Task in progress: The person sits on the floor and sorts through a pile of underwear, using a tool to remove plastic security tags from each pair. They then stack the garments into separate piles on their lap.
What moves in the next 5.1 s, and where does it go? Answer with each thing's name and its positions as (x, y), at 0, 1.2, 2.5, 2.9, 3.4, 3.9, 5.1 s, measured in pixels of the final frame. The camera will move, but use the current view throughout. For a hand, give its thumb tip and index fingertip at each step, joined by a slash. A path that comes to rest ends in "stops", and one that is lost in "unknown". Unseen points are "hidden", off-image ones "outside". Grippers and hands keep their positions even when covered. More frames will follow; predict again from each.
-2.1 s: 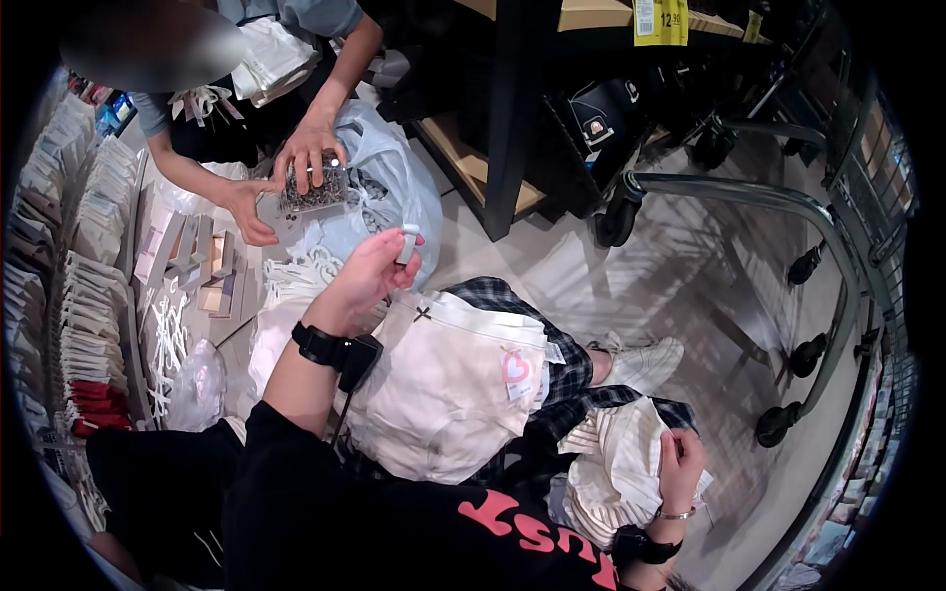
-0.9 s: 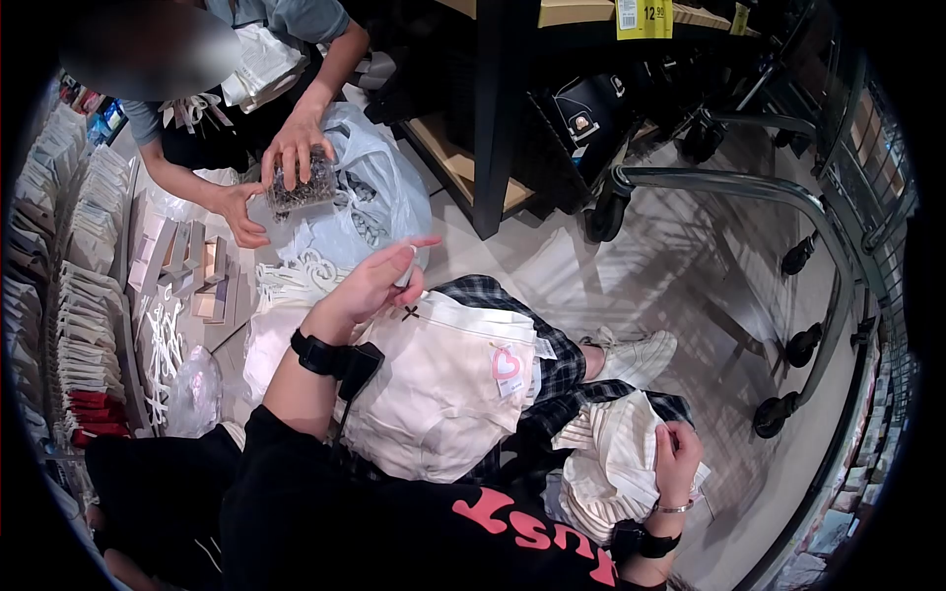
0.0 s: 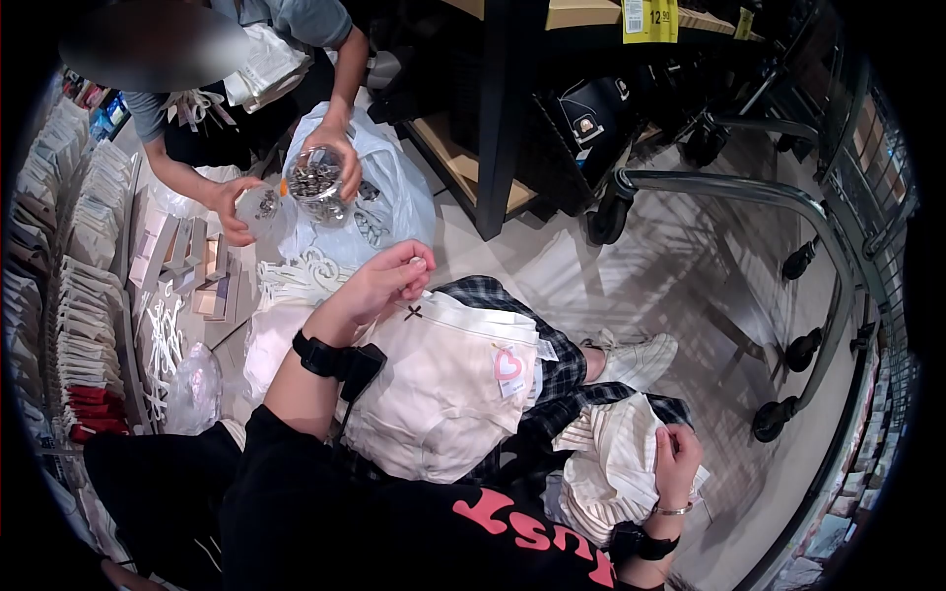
left hand: (424, 262)/(430, 267) (471, 245)/(471, 243) (480, 267)/(482, 263) (489, 253)/(486, 252) (485, 231)/(484, 226) (628, 344)/(634, 336) (670, 445)/(665, 438)
right hand: (661, 432)/(664, 436) (660, 433)/(665, 435) (664, 431)/(668, 435) (664, 431)/(668, 434) (665, 435)/(669, 438) (683, 449)/(685, 447) (671, 472)/(680, 463)

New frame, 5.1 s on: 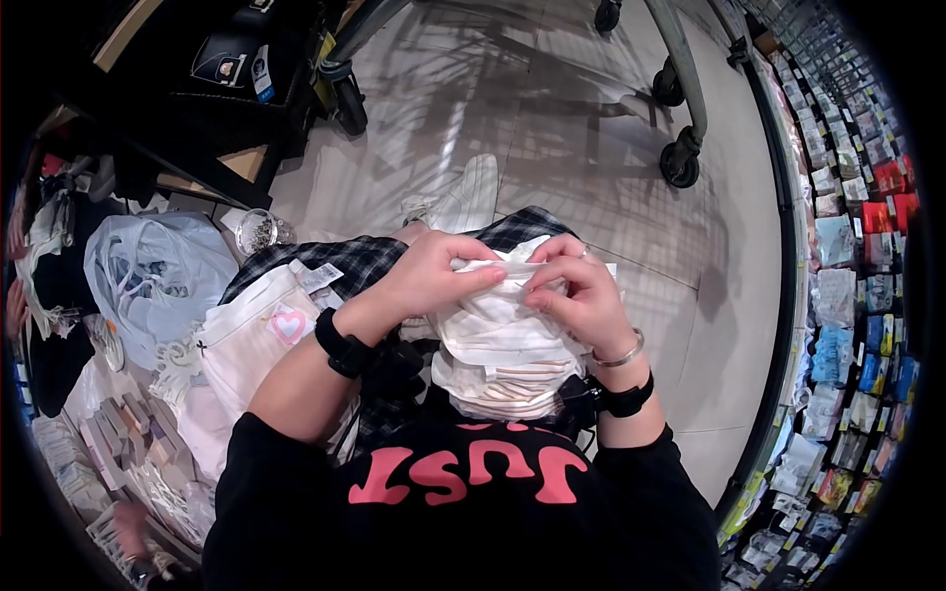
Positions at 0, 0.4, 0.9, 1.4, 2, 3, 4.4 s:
grey security tag: hidden hidden hidden hidden (483, 246) hidden (525, 285)
left hand: (500, 278)/(496, 271) (501, 277)/(494, 268) (505, 292)/(504, 280) (505, 301)/(512, 286) (484, 263)/(498, 201) (493, 260)/(510, 237) (516, 285)/(515, 278)

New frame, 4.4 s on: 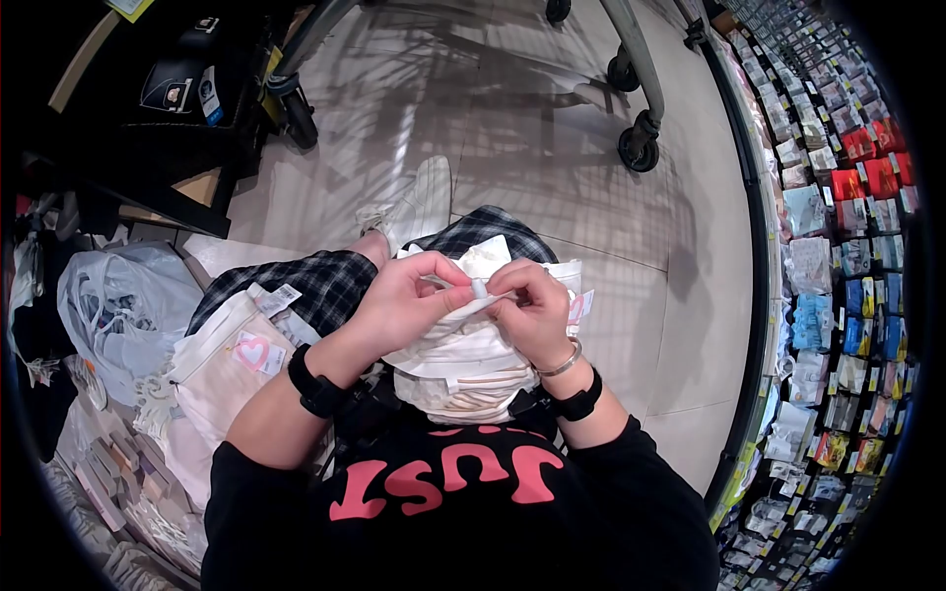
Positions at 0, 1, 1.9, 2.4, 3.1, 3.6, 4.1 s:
grey security tag: (479, 290) (399, 320) hidden hidden hidden hidden hidden
striped underwear: (467, 343) (439, 342) (218, 393) stops
white underwear with black bow: hidden (438, 527) (438, 527) (499, 383) (497, 374) (497, 358) (483, 373)
left hand: (469, 291)/(468, 284) (238, 328)/(238, 323) (117, 395)/(114, 378) (431, 313)/(437, 272) (428, 277)/(415, 265) (428, 275)/(417, 264) (427, 284)/(423, 271)
right hand: (483, 302)/(495, 291) (645, 349)/(640, 347) (292, 329)/(285, 286) (561, 300)/(560, 265) (570, 298)/(576, 276) (466, 452)/(448, 434) (549, 298)/(553, 287)

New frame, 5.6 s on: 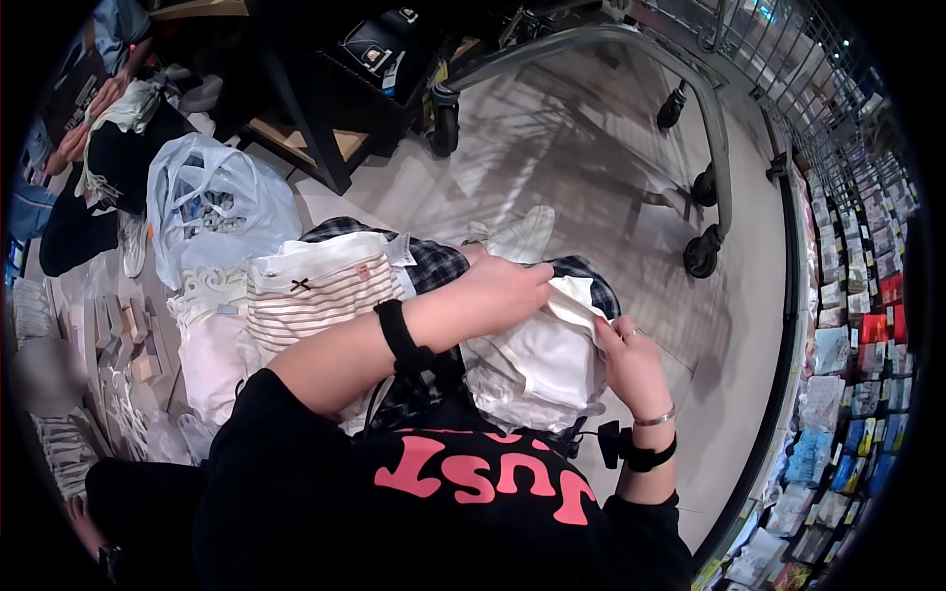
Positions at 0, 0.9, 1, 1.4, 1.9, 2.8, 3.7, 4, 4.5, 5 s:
white underwear with black bow: (544, 355) (547, 357) (540, 354) (535, 349) (519, 348) (511, 333) stops
left hand: (536, 307)/(526, 295) (520, 328)/(548, 305) (514, 322)/(541, 300) (486, 303)/(513, 276) (244, 198)/(248, 185) (252, 223)/(250, 220) (240, 216)/(240, 221) (216, 225)/(230, 228) (206, 212)/(208, 218) (230, 211)/(232, 208)
right hand: (612, 347)/(598, 324) (623, 347)/(621, 322) (628, 344)/(624, 322) (626, 347)/(623, 324) (588, 315)/(585, 297) (568, 296)/(569, 288) stops

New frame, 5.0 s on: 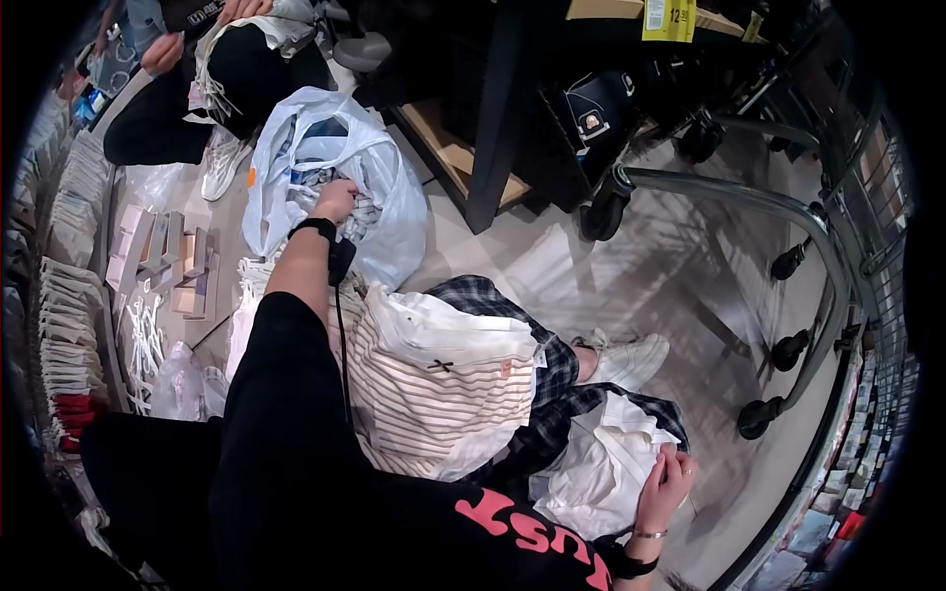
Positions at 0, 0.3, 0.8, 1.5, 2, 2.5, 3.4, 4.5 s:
white underwear with black bow: (603, 465) (605, 464) (605, 462) (610, 468) (622, 498) (626, 510) (617, 486) (614, 479)
bunch of grey security tags: hidden hidden (381, 215) (477, 341) (668, 439) (660, 469) (667, 334) (444, 204)
left hand: (350, 194)/(353, 191) (367, 199)/(363, 190) (375, 206)/(366, 194) (478, 299)/(488, 305) (671, 422)/(677, 435) (665, 445)/(674, 458) (663, 336)/(671, 308) (444, 217)/(443, 205)
right hand: (662, 459)/(664, 452) (662, 455)/(663, 448) (660, 457)/(663, 449) (661, 461)/(666, 453) (664, 476)/(674, 469) (644, 488)/(676, 469) (621, 498)/(681, 475) (654, 497)/(679, 478)

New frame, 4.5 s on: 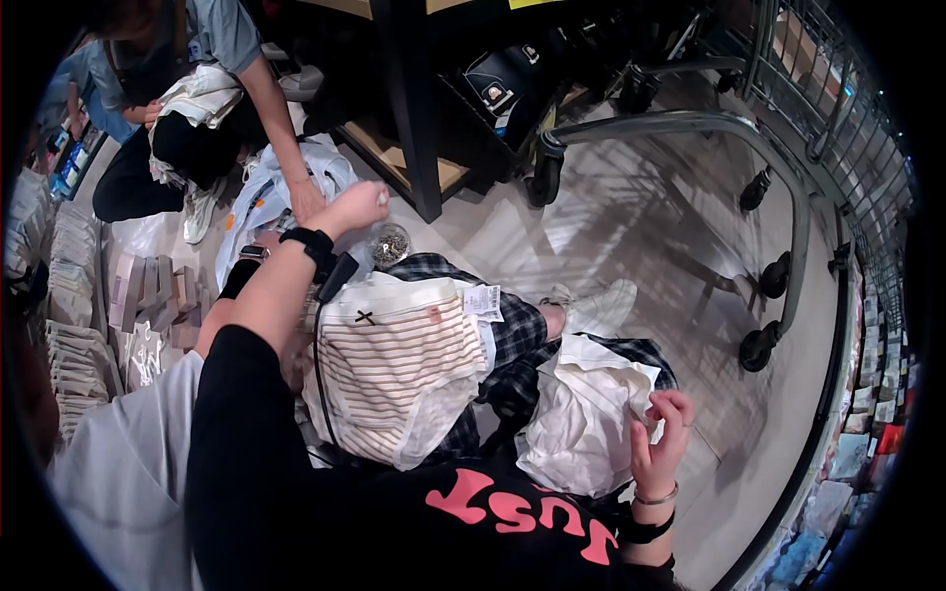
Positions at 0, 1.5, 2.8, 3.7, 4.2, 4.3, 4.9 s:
white underwear with black bow: (584, 414) (588, 409) (600, 427) stops
bunch of grey security tags: (383, 197) hidden hidden (613, 359) stops
left hand: (384, 206)/(383, 197) (398, 208)/(396, 207) (625, 377)/(630, 361) (638, 376)/(632, 370) (632, 376)/(628, 366) stops
right hand: (630, 425)/(651, 400) (643, 417)/(656, 400) (630, 421)/(641, 427) (626, 403)/(638, 397) stops

